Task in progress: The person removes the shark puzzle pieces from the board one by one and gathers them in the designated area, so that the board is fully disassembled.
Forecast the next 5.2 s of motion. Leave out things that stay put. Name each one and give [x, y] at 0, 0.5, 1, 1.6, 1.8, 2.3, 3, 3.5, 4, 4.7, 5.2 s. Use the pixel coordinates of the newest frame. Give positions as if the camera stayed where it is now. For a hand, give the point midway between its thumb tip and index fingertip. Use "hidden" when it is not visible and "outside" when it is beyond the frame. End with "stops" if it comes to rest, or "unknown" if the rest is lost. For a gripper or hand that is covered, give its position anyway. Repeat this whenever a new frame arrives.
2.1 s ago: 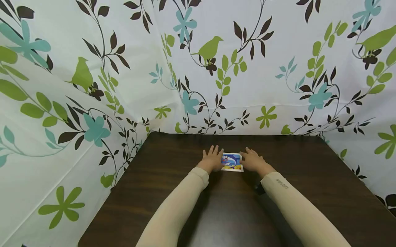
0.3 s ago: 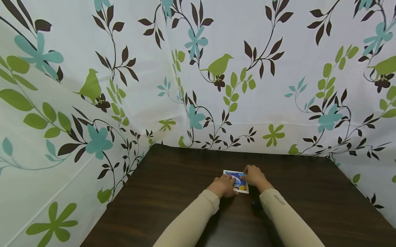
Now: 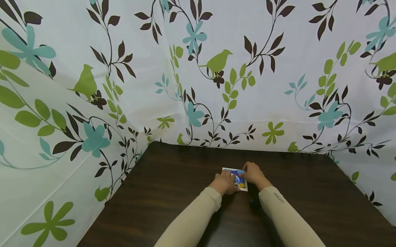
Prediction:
light blue corner puzzle piece: [241, 172] [242, 170] [295, 183] [297, 184] stops
right hand: [242, 176] [247, 173] [300, 183] [302, 184] [303, 184] [269, 168] [241, 175] [238, 176] stops

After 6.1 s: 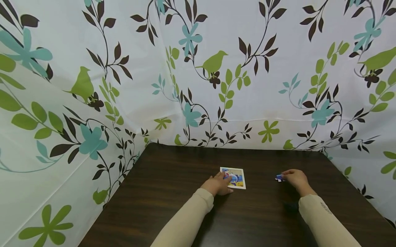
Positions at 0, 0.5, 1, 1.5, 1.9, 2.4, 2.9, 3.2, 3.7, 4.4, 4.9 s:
blue and white corner puzzle piece: [225, 170] [225, 170] [225, 170] [225, 170] [225, 170] [225, 170] [225, 170] [224, 171] [225, 171] [225, 168] [258, 170]

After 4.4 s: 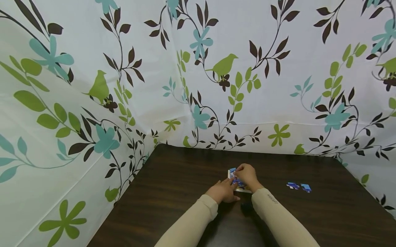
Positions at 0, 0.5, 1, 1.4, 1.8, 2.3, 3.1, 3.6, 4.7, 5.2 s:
blue and white corner puzzle piece: [233, 171] [267, 174] [278, 180] stops
right hand: [237, 175] [271, 176] [283, 183] [283, 184] [285, 185] [285, 186] [265, 180] [246, 184] stops

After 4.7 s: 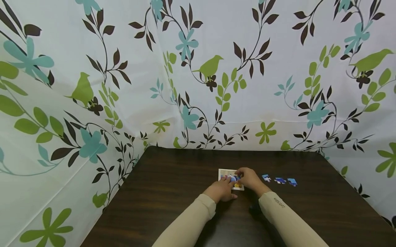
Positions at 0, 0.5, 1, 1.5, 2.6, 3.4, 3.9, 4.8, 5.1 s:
blue side puzzle piece: [238, 178] [237, 177] [237, 176] [276, 181] [294, 190] stops
right hand: [236, 181] [238, 181] [240, 177] [278, 179] [299, 188] [300, 188] [273, 176] [233, 178] [233, 178]

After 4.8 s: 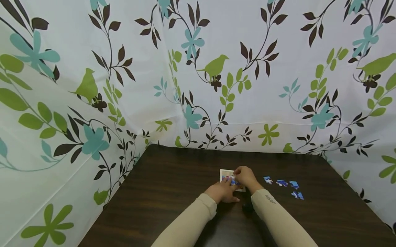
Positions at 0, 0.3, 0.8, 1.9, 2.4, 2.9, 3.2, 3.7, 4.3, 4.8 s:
blue and white center puzzle piece: [233, 181] [233, 180] [232, 181] [246, 177] [282, 190] [287, 192] stops
right hand: [234, 179] [235, 179] [233, 180] [246, 176] [283, 187] [288, 190] [287, 191] [287, 192] [272, 181] [237, 178]

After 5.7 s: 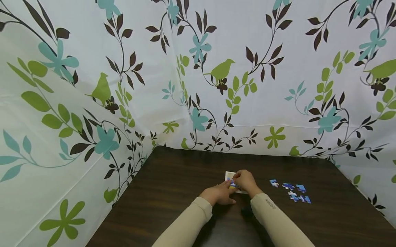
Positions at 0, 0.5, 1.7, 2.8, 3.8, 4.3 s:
purple and pink puzzle piece: [231, 181] [231, 182] [238, 178] [279, 192] [280, 195] [280, 195]
right hand: [234, 183] [234, 183] [240, 179] [284, 193] stops

